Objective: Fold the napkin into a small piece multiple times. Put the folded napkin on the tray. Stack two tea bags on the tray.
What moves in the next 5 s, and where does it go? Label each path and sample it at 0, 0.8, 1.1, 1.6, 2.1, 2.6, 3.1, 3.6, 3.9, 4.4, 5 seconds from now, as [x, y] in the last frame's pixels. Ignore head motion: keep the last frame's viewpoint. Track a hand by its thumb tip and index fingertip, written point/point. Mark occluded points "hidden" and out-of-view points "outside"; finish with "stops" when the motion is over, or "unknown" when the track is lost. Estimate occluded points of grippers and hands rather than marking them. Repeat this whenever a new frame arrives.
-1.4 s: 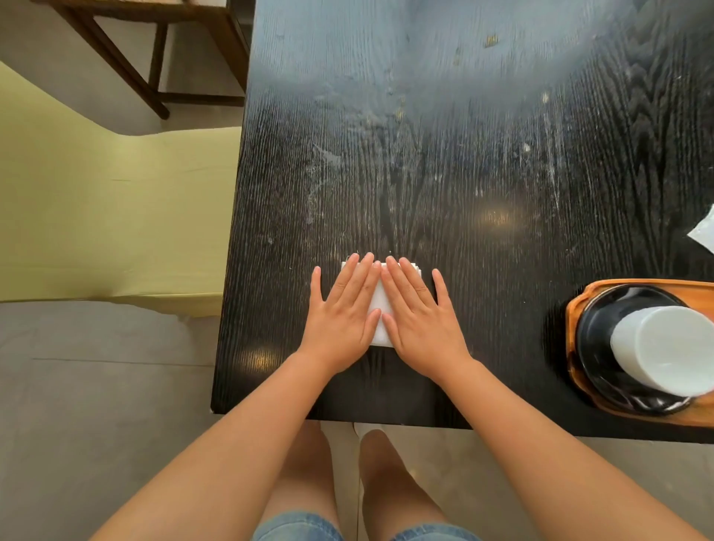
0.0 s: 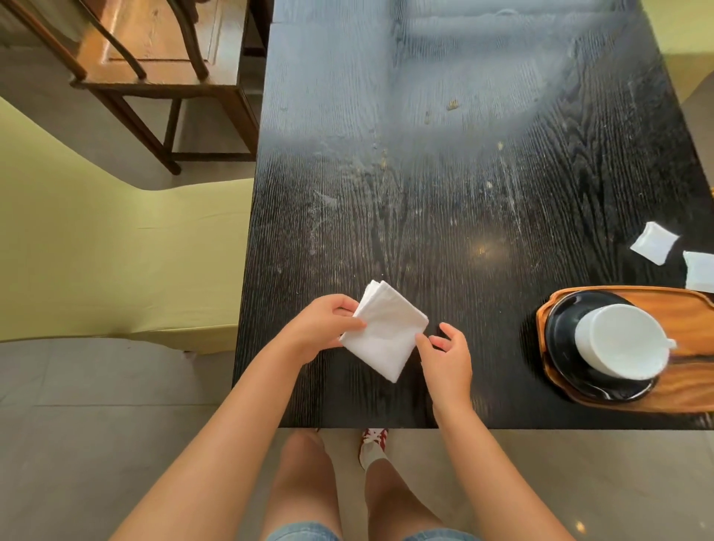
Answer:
white folded napkin: [385, 330] [401, 340] [434, 333] [602, 365] outside outside [685, 322] [668, 320] [654, 320] [664, 321] [669, 327]
left hand: [363, 325]/[367, 314] [372, 346]/[382, 335] [401, 343]/[413, 329] [590, 385]/[602, 370] [699, 361]/[711, 359] outside outside/[695, 323] outside/[702, 348] outside/[689, 346] outside/[701, 350] [659, 240]/[631, 228]
right hand: [419, 332]/[441, 320] [441, 347]/[437, 328] [489, 354]/[479, 327] [683, 389]/[668, 357] outside outside outside outside/[709, 312] outside/[689, 313] outside/[707, 315] [703, 276]/[702, 251]

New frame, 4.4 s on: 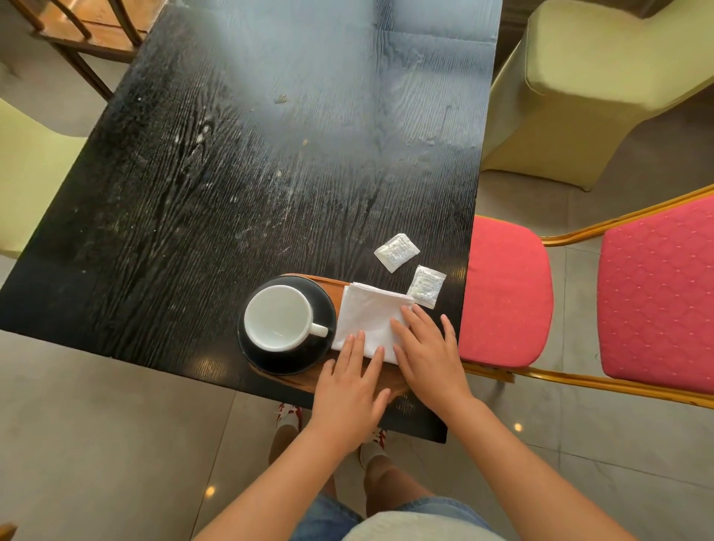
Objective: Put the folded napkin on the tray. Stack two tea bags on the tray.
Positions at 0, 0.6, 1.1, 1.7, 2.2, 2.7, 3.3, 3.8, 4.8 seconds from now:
small tea bag packet: [396, 252] [401, 250] [413, 250] [421, 278] [367, 310] [308, 343] [309, 368] [314, 422] [358, 384]
small tea bag packet: [426, 287] [424, 285] [440, 269] [440, 262] [372, 313] [320, 342] [314, 373] [316, 425] [361, 385]
left hand: [387, 386]/[376, 350] [395, 249]/[384, 236] [404, 244]/[404, 244] [419, 268]/[428, 255] [361, 279]/[368, 316] [289, 329]/[294, 352] [278, 349]/[288, 358] [295, 406]/[302, 414] [337, 379]/[340, 367]
right hand: [398, 344]/[396, 321] [423, 290]/[436, 268] [453, 263]/[447, 259] [449, 260]/[461, 231] [387, 304]/[389, 320] [338, 313]/[333, 297] [354, 358]/[339, 372] [339, 418]/[333, 424] [381, 382]/[380, 383]

